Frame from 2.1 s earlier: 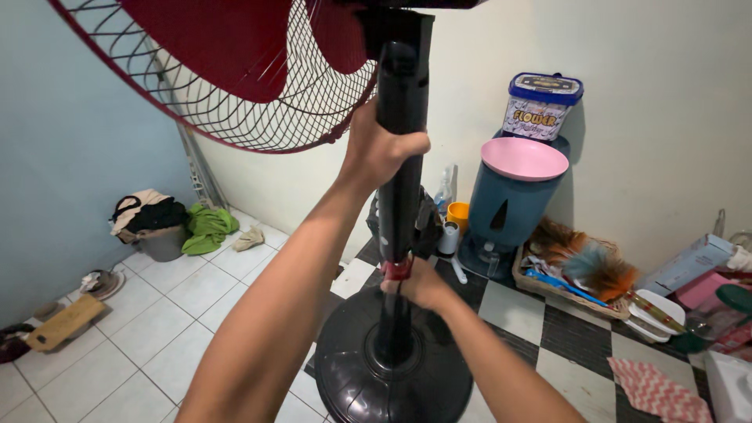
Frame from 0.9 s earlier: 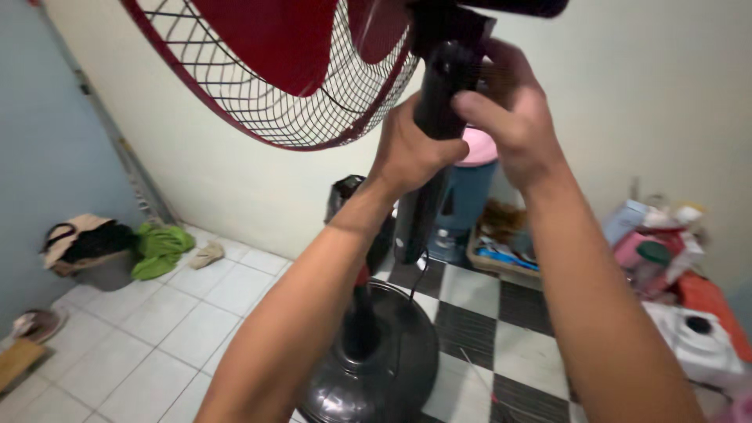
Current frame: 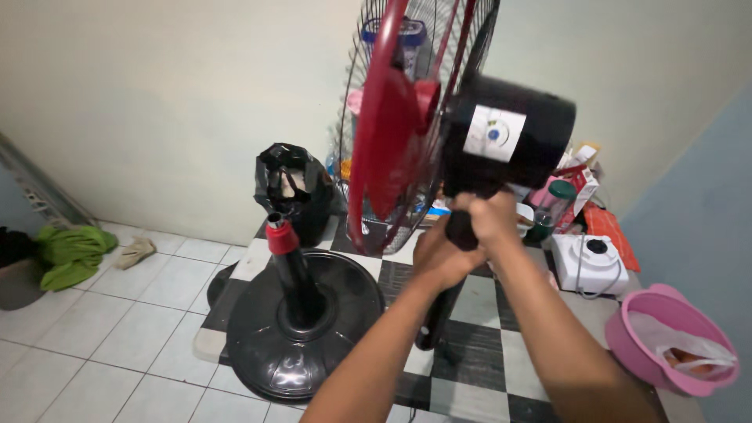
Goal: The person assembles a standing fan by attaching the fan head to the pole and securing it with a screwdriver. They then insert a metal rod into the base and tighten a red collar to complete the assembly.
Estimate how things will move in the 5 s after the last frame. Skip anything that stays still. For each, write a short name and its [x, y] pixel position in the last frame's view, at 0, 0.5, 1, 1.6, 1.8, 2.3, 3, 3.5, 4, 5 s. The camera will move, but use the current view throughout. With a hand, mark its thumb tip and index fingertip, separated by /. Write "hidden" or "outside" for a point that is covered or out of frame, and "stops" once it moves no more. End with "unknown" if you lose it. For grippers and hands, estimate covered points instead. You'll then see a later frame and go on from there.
red and black fan head: [441, 147] [470, 191] [479, 242] [496, 268] [501, 274] [499, 278] [498, 264] [505, 258] stops
red plastic collar: [282, 237] [282, 237] [282, 237] [282, 237] [282, 237] [282, 237] [282, 237] [282, 237] [277, 232] [300, 233]
left hand: [494, 251]/[463, 215] [466, 307]/[447, 279] [457, 344]/[439, 329] [457, 356]/[438, 334] [455, 356]/[437, 333] [454, 356]/[435, 334] [444, 331]/[429, 316] [320, 254]/[288, 249] [306, 228]/[291, 223] [321, 251]/[306, 240]
right hand: [459, 202]/[461, 195] [465, 241]/[462, 236] [470, 285]/[465, 287] [478, 307]/[474, 306] [475, 315]/[474, 309] [472, 321]/[471, 322] [451, 337]/[458, 350] [326, 231]/[327, 223] [282, 233]/[282, 221] [286, 246]/[292, 238]

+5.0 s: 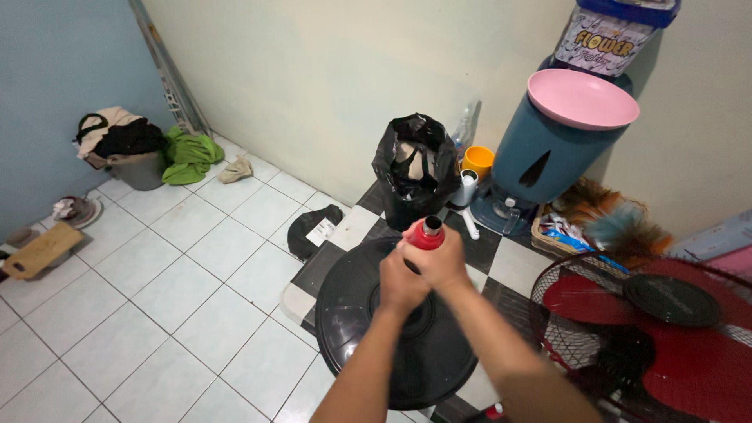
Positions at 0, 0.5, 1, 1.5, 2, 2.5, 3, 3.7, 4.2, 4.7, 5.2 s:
left hand: [437, 260]/[422, 241] [444, 271]/[430, 245] [433, 260]/[422, 244] [435, 258]/[422, 245] [437, 260]/[425, 247] [433, 272]/[427, 247] [431, 265]/[424, 256] [434, 271]/[429, 251] [429, 281]/[423, 264] [428, 267]/[424, 251] [424, 279]/[420, 244]
right hand: [401, 244]/[410, 236] [408, 247]/[412, 239] [398, 232]/[410, 230] [402, 242]/[409, 237] [401, 233]/[416, 229] [406, 256]/[406, 236] [399, 236]/[414, 228] [395, 245]/[428, 232] [408, 260]/[416, 229] [393, 240]/[414, 231] [398, 258]/[417, 226]

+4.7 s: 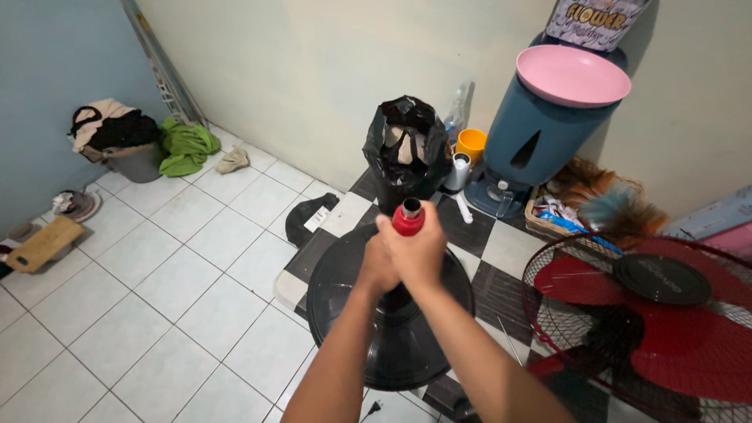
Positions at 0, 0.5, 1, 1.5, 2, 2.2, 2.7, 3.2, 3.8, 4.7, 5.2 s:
right hand: [382, 225]/[403, 215] [386, 242]/[405, 210] [387, 236]/[415, 210] [391, 238]/[409, 205] [399, 236]/[385, 193] [402, 231]/[418, 201] [397, 235]/[406, 204] [400, 232]/[391, 202] [407, 239]/[383, 211] [414, 234]/[397, 212] [400, 235]/[414, 206]

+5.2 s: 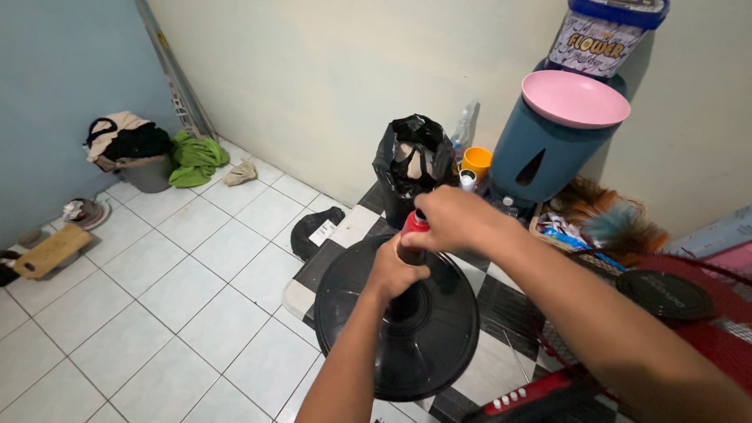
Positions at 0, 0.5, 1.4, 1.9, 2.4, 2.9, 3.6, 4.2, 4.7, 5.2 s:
right hand: [414, 244]/[427, 217] [412, 245]/[421, 220] [421, 238]/[417, 212] [404, 241]/[413, 209] [425, 236]/[435, 201] [423, 245]/[435, 218] [403, 244]/[427, 215] [413, 243]/[429, 200] [408, 243]/[431, 205] [406, 238]/[427, 212]

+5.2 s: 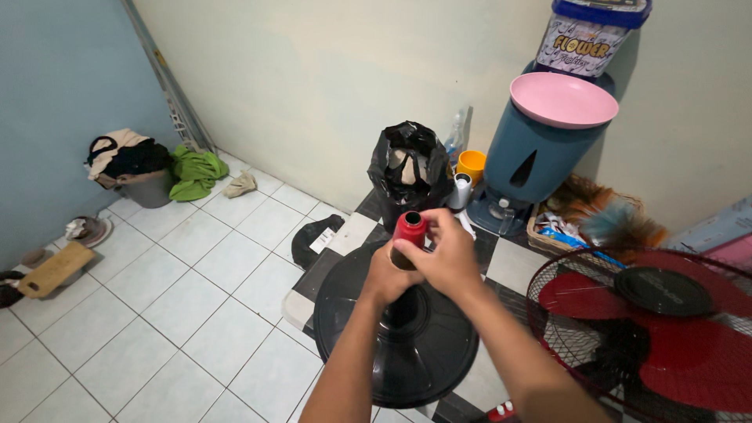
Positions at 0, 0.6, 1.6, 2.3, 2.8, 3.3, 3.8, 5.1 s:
red plastic collar: [410, 229] [409, 232] [409, 232] [405, 229] [408, 229] [405, 234] [407, 231] [454, 180]
right hand: [396, 246]/[417, 219] [400, 247]/[420, 204] [399, 248]/[417, 205] [393, 249]/[411, 215] [395, 242]/[412, 219] [404, 246]/[389, 208] [401, 250]/[399, 193] [464, 171]/[453, 164]

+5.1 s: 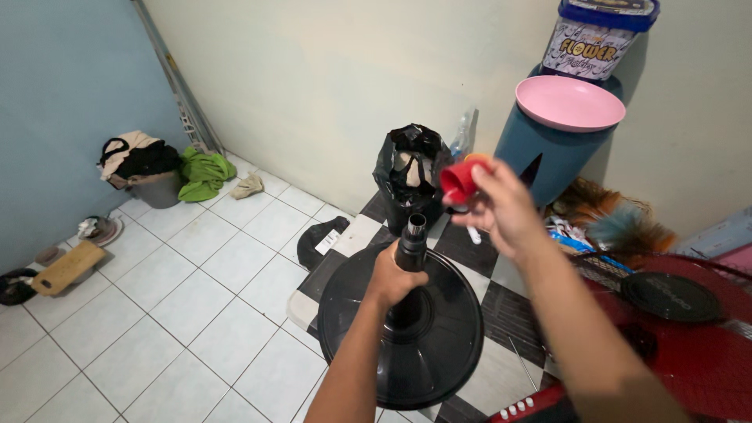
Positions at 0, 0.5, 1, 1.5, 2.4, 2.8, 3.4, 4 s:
red plastic collar: [462, 181] [453, 228] [461, 269] [438, 235] [440, 215] hidden hidden [460, 128]
chrome metal rod: [416, 224] [416, 224] [416, 224] [416, 224] [424, 216] [421, 223] [429, 197] [435, 187]
left hand: [425, 278]/[421, 252] [425, 261]/[394, 214] [403, 223]/[409, 208] [418, 264]/[410, 225] [434, 246]/[425, 218] [433, 247]/[424, 221] [435, 247]/[425, 221] [432, 228]/[416, 197]
right hand: [472, 172]/[461, 164] [475, 217]/[449, 222] [452, 242]/[443, 244] [413, 245]/[421, 226] [417, 223]/[425, 205] [424, 228]/[427, 223] [439, 182]/[447, 176] [465, 107]/[462, 80]

